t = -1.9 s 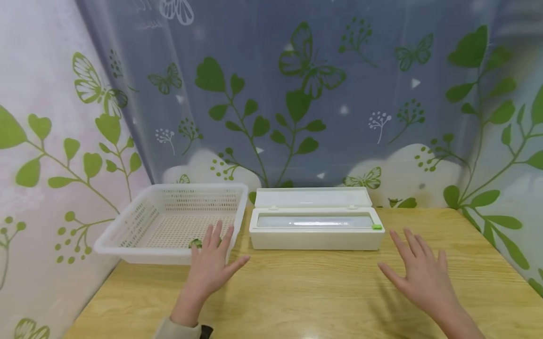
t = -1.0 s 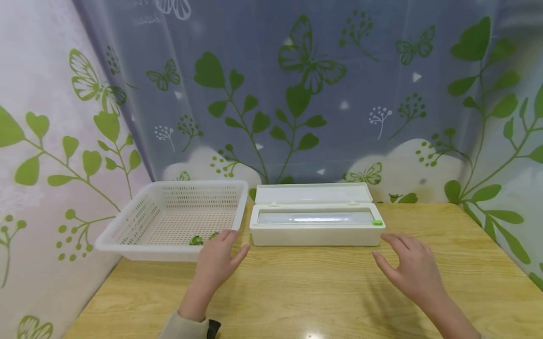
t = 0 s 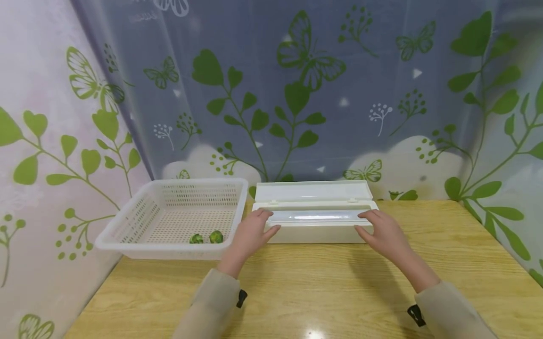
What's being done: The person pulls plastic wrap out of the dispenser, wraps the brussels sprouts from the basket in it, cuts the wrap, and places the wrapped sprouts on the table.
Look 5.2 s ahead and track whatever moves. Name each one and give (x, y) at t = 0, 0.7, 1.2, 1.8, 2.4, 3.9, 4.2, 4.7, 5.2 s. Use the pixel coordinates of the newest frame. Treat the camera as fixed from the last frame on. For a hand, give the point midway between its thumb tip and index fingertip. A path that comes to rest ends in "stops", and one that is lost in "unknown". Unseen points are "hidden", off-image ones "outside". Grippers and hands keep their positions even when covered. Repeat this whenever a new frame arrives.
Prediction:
right hand: (352, 220) (347, 220) (346, 221) (347, 218) (347, 216) (350, 209) (352, 208) (351, 208) (355, 206)

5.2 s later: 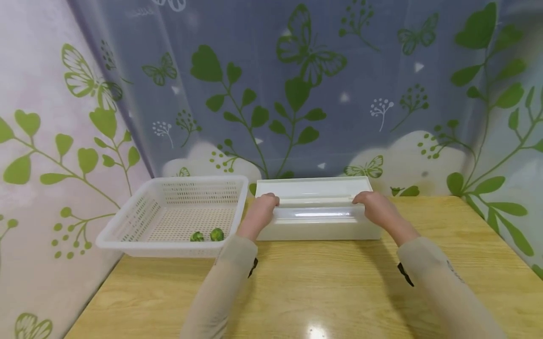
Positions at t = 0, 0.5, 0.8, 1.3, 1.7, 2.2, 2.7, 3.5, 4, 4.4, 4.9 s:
clear plastic wrap sheet: (316, 207) (316, 205) (317, 205) (317, 203) (317, 201) (317, 197) (317, 194) (316, 190) (317, 186) (318, 187) (320, 198)
left hand: (273, 206) (269, 205) (264, 204) (263, 202) (267, 197) (263, 190) (261, 186) (255, 174) (255, 170) (262, 173) (256, 195)
right hand: (356, 203) (359, 201) (362, 201) (365, 197) (367, 194) (368, 188) (372, 182) (376, 171) (381, 166) (380, 168) (381, 188)

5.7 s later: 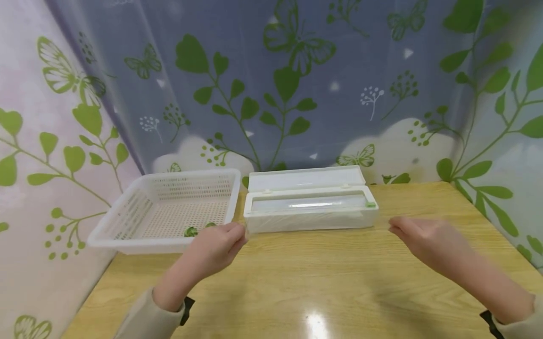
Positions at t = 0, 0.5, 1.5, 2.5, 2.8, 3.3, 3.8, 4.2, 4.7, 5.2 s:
clear plastic wrap sheet: (316, 219) (312, 241) (313, 250) stops
left hand: (244, 237) (250, 269) (255, 284) (261, 285) (264, 282) (263, 283) (264, 282) (268, 279) (264, 279) (262, 278)
right hand: (385, 226) (364, 260) (376, 283) (373, 287) (370, 283) (371, 284) (363, 278) stops

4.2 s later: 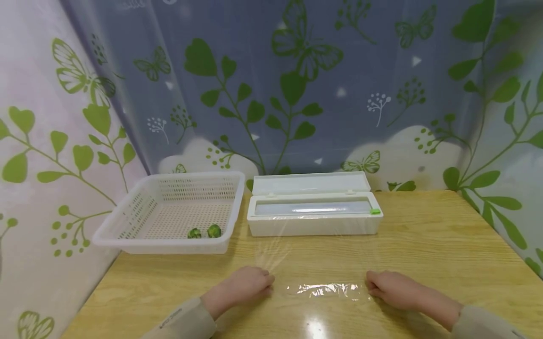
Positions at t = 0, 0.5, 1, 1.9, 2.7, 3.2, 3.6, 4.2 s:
left hand: (269, 283) (266, 283) (264, 282) (255, 243) (204, 213) (202, 217) (202, 222) (201, 230)

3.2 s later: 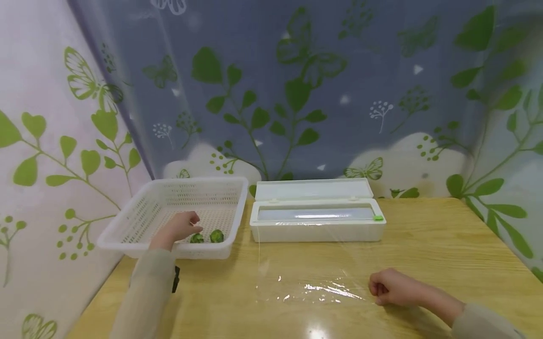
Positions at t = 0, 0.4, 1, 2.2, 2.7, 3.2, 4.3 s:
green brussels sprout: (197, 239) (197, 239) (198, 238) (208, 208) (245, 199) (287, 227) (320, 284)
left hand: (205, 221) (205, 226) (203, 234) (214, 208) (249, 199) (289, 226) (316, 279)

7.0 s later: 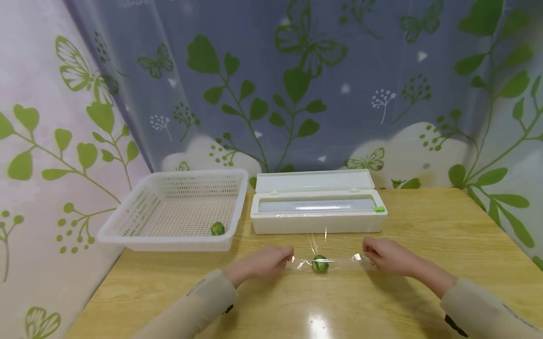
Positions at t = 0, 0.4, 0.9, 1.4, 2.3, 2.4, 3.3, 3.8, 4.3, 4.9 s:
green brussels sprout: (320, 264) (318, 261) (316, 258) (318, 255) stops
left hand: (285, 258) (278, 257) (272, 253) (271, 254) (267, 253) (267, 254) (263, 253) (263, 255) (264, 255) (285, 250)
right hand: (360, 249) (357, 246) (360, 251) (359, 251) (357, 247) (357, 247) (360, 245) (360, 250) (363, 254) (347, 249)

